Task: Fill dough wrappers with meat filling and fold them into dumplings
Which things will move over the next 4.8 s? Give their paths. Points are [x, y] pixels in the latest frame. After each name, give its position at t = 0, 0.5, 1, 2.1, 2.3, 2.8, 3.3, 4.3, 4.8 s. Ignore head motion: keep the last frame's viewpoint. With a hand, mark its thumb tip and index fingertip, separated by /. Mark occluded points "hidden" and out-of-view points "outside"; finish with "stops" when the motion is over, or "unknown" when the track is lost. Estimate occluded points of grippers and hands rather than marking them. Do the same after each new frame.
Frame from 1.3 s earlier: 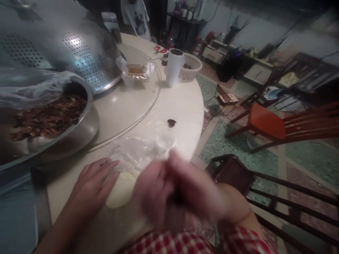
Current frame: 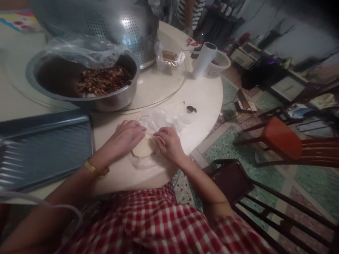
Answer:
round dough wrapper: [144, 146] [145, 148] [142, 147] [103, 134] [94, 127] [102, 134] [102, 136] [99, 133] [92, 128]
metal spoon: hidden hidden hidden hidden [117, 83] [105, 77] [92, 71] [92, 79] [86, 87]
left hand: [143, 133]/[146, 131] [144, 139]/[146, 138] [137, 143]/[138, 143] [104, 122]/[119, 116] [95, 117]/[107, 110] [97, 123]/[111, 120] [90, 123]/[112, 124] [93, 124]/[108, 120] [79, 120]/[101, 112]
right hand: [155, 137]/[152, 137] [154, 138]/[151, 135] [144, 140]/[144, 139] [120, 112]/[121, 116] [128, 86]/[128, 87] [107, 70]/[109, 74] [88, 49]/[97, 61] [94, 50]/[99, 62] [81, 43]/[89, 59]

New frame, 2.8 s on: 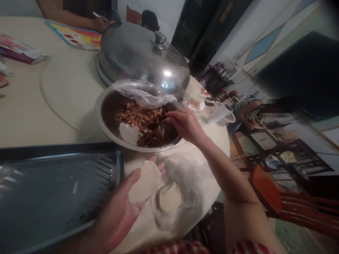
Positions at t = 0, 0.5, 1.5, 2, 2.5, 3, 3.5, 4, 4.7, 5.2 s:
round dough wrapper: [145, 182] [145, 184] [141, 180] [139, 174] [141, 174] [140, 175] [139, 175] [144, 181] [151, 186] [150, 186]
metal spoon: [160, 122] [160, 121] [156, 126] [171, 149] [155, 178] [151, 190] [158, 188] [169, 167] [173, 159] [175, 150]
left hand: [145, 169]/[148, 160] [142, 171]/[146, 164] [137, 168]/[147, 160] [126, 162]/[145, 153] [130, 162]/[150, 156] [130, 161]/[151, 156] [124, 163]/[147, 154] [137, 162]/[156, 158] [157, 186]/[165, 175] [154, 171]/[161, 165]
right hand: [166, 118]/[163, 119] [168, 107]/[167, 114] [171, 108]/[169, 115] [191, 122]/[188, 131] [180, 175]/[173, 181] [184, 206]/[167, 215] [204, 222]/[189, 219] [207, 174]/[199, 174] [189, 143]/[187, 149] [192, 138]/[190, 142]

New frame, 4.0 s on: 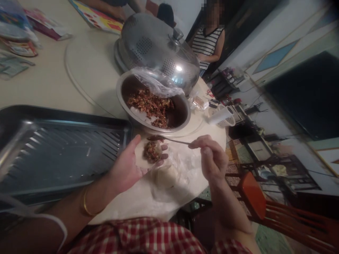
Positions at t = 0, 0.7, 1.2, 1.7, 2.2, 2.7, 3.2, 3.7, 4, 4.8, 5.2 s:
round dough wrapper: [149, 153] [155, 156] [153, 157] [145, 150] [142, 149] [146, 152] [162, 188] [173, 197] [173, 194] [171, 199] [170, 200]
metal spoon: [173, 141] [175, 141] [177, 135] [178, 107] [177, 111] hidden hidden hidden hidden hidden hidden
left hand: [145, 137]/[161, 138] [159, 158]/[167, 152] [158, 147]/[164, 144] [141, 139]/[156, 137] [137, 140]/[152, 137] [144, 141]/[157, 137] [162, 173]/[173, 164] [176, 204]/[180, 170] [174, 192]/[181, 175] [170, 186]/[177, 176] [172, 183]/[178, 180]
right hand: [204, 150]/[197, 147] [191, 130]/[188, 135] [193, 127]/[191, 131] [188, 107]/[183, 108] [183, 108]/[178, 110] [194, 139]/[190, 131] [184, 196]/[181, 195] [190, 200]/[189, 204] [188, 202]/[190, 203] [188, 204]/[185, 209] [188, 200]/[184, 205]

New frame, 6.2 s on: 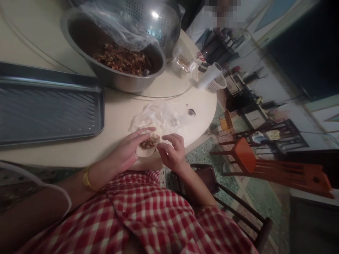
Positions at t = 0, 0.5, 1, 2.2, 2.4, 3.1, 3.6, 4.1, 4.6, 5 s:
round dough wrapper: [148, 143] [153, 136] [145, 120] [109, 110] [111, 111] [121, 115] [128, 115] [136, 113] [146, 119] [145, 121]
left hand: [153, 134]/[156, 130] [151, 121]/[163, 123] [142, 105]/[155, 109] [96, 86]/[123, 93] [96, 87]/[126, 95] [105, 92]/[135, 98] [111, 94]/[139, 98] [121, 92]/[143, 97] [134, 102]/[153, 105] [133, 103]/[152, 104]
right hand: [159, 146]/[158, 147] [173, 139]/[171, 138] [188, 115]/[185, 114] [129, 110]/[118, 94] [140, 113]/[127, 98] [150, 136]/[139, 113] [143, 151]/[134, 133] [194, 115]/[189, 113] [194, 116]/[186, 112] [136, 126]/[139, 111]

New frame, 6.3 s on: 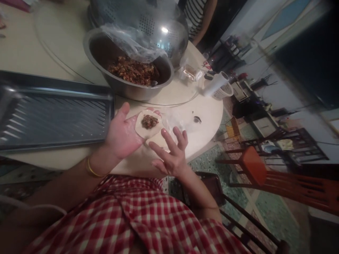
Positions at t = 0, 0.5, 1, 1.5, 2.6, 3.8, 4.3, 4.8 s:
round dough wrapper: [149, 123] [148, 123] [148, 123] [152, 127] [156, 137] [158, 142] [153, 142] [154, 140]
left hand: [128, 105]/[154, 109] [127, 104]/[153, 108] [128, 103]/[153, 108] [134, 108]/[154, 111] [151, 120]/[165, 120] [161, 137]/[159, 135] [162, 138]/[156, 138] [154, 133]/[154, 131]
right hand: [146, 164]/[148, 145] [146, 169]/[146, 155] [170, 150]/[162, 145] [140, 166]/[141, 147] [155, 149]/[151, 148] [158, 145]/[159, 136] [153, 142]/[151, 127] [157, 137]/[151, 135]

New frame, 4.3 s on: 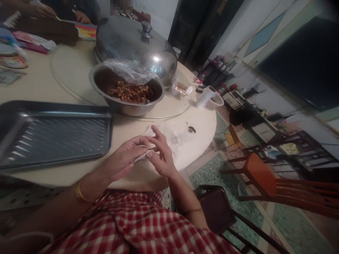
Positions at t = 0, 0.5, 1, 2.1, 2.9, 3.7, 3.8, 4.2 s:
round dough wrapper: [145, 152] [146, 150] [144, 150] [139, 149] [139, 148] [135, 151] stops
left hand: [153, 148]/[148, 149] [146, 144]/[147, 142] [141, 147]/[140, 148] [136, 148]/[135, 149] [132, 147]/[135, 147] [131, 149]/[131, 150] [131, 148]/[131, 149] [131, 152]/[133, 150]
right hand: [146, 153]/[144, 139] [149, 148]/[143, 146] [148, 146]/[145, 143] [142, 148]/[136, 148] [143, 147]/[141, 146] [136, 152]/[130, 148] [135, 153]/[130, 149] [138, 150]/[135, 150]

